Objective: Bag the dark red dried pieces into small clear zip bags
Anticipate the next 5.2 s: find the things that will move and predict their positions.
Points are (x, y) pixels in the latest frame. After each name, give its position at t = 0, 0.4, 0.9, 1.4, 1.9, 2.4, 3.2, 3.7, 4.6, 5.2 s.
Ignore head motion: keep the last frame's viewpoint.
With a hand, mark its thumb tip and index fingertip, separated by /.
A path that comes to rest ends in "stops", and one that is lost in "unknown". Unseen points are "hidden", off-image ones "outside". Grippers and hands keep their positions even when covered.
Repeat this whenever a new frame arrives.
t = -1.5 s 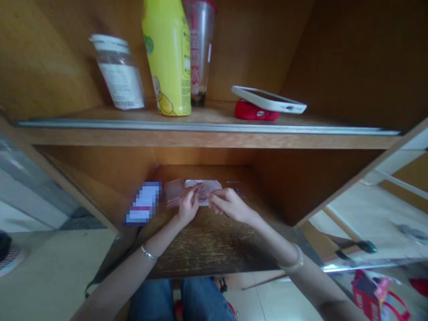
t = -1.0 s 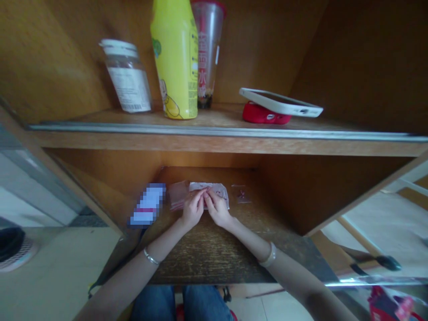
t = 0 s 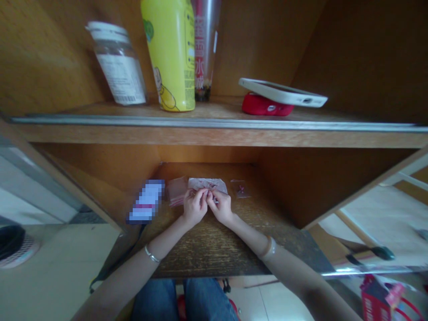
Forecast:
small clear zip bag: (207, 192) (205, 189) (207, 187) (210, 181) (213, 181) (215, 182) (213, 180) (204, 175) stops
left hand: (206, 194)/(209, 192) (200, 189)/(203, 185) (203, 191)/(208, 186) (205, 191)/(210, 184) (206, 192)/(210, 189) (208, 198)/(205, 182) (203, 191)/(206, 184) (202, 186)/(204, 188) (197, 184)/(198, 186) (200, 185)/(199, 186)
right hand: (208, 195)/(207, 200) (206, 196)/(208, 203) (208, 194)/(206, 199) (211, 185)/(209, 183) (213, 185)/(214, 179) (208, 190)/(222, 175) (206, 190)/(218, 175) (212, 185)/(211, 189) stops

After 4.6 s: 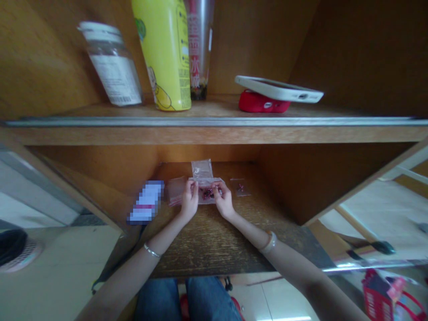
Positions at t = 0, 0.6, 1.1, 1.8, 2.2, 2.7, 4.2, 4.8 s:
small clear zip bag: (202, 171) (202, 172) (204, 174) (206, 173) (206, 174) (207, 174) (211, 177) (203, 177)
left hand: (196, 183)/(197, 186) (199, 184)/(199, 186) (201, 185)/(199, 188) (203, 186)/(202, 188) (204, 187)/(204, 189) (204, 187)/(204, 189) (204, 187)/(204, 192) (201, 186)/(201, 192)
right hand: (214, 184)/(211, 188) (213, 185)/(211, 187) (209, 187)/(208, 191) (209, 187)/(207, 190) (210, 187)/(208, 189) (208, 188)/(207, 190) (206, 190)/(205, 191) (210, 189)/(203, 185)

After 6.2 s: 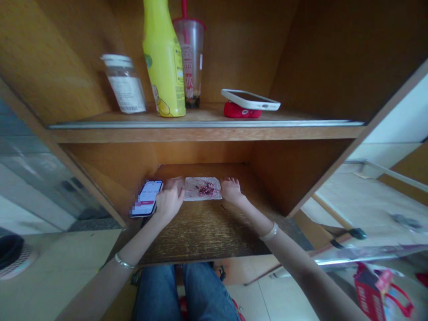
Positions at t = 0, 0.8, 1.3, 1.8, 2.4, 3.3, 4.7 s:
small clear zip bag with dark red pieces: (232, 183) (219, 181) (207, 177) (215, 183) (216, 187) (219, 192) (214, 181)
left hand: (181, 188)/(176, 183) (208, 182)/(205, 173) (200, 180)/(201, 182) (205, 192)/(211, 187) (207, 193)/(210, 191) (205, 191)/(206, 190) (207, 194)/(202, 181)
right hand: (223, 187)/(221, 183) (226, 182)/(224, 182) (219, 182)/(222, 179) (211, 190)/(208, 189) (211, 192)/(209, 194) (210, 197)/(210, 202) (209, 182)/(215, 179)

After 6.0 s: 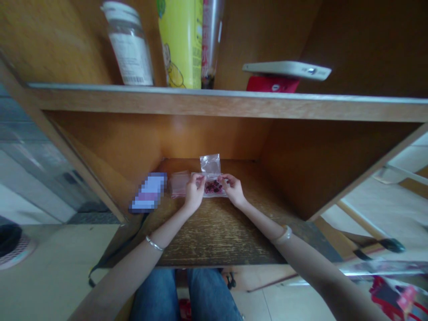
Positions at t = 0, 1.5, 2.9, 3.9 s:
small clear zip bag with dark red pieces: (211, 166) (212, 167) (219, 172) (220, 171)
left hand: (205, 177)/(204, 178) (209, 179)/(209, 182) (215, 182)/(215, 187) (208, 177)/(207, 185)
right hand: (219, 177)/(217, 179) (217, 180)/(215, 181) (212, 186)/(214, 189) (213, 183)/(220, 196)

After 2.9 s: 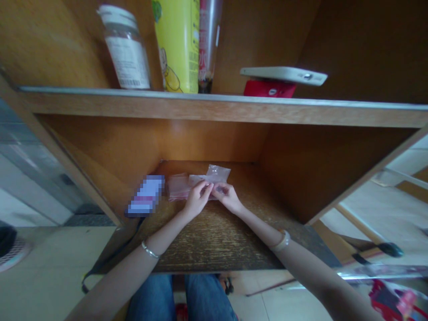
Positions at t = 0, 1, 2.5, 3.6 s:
left hand: (213, 185)/(213, 190) (206, 180)/(205, 188) (196, 186)/(189, 181) (177, 183)/(177, 180)
right hand: (210, 190)/(212, 193) (211, 187)/(218, 200) (217, 181)/(217, 193) (212, 186)/(213, 186)

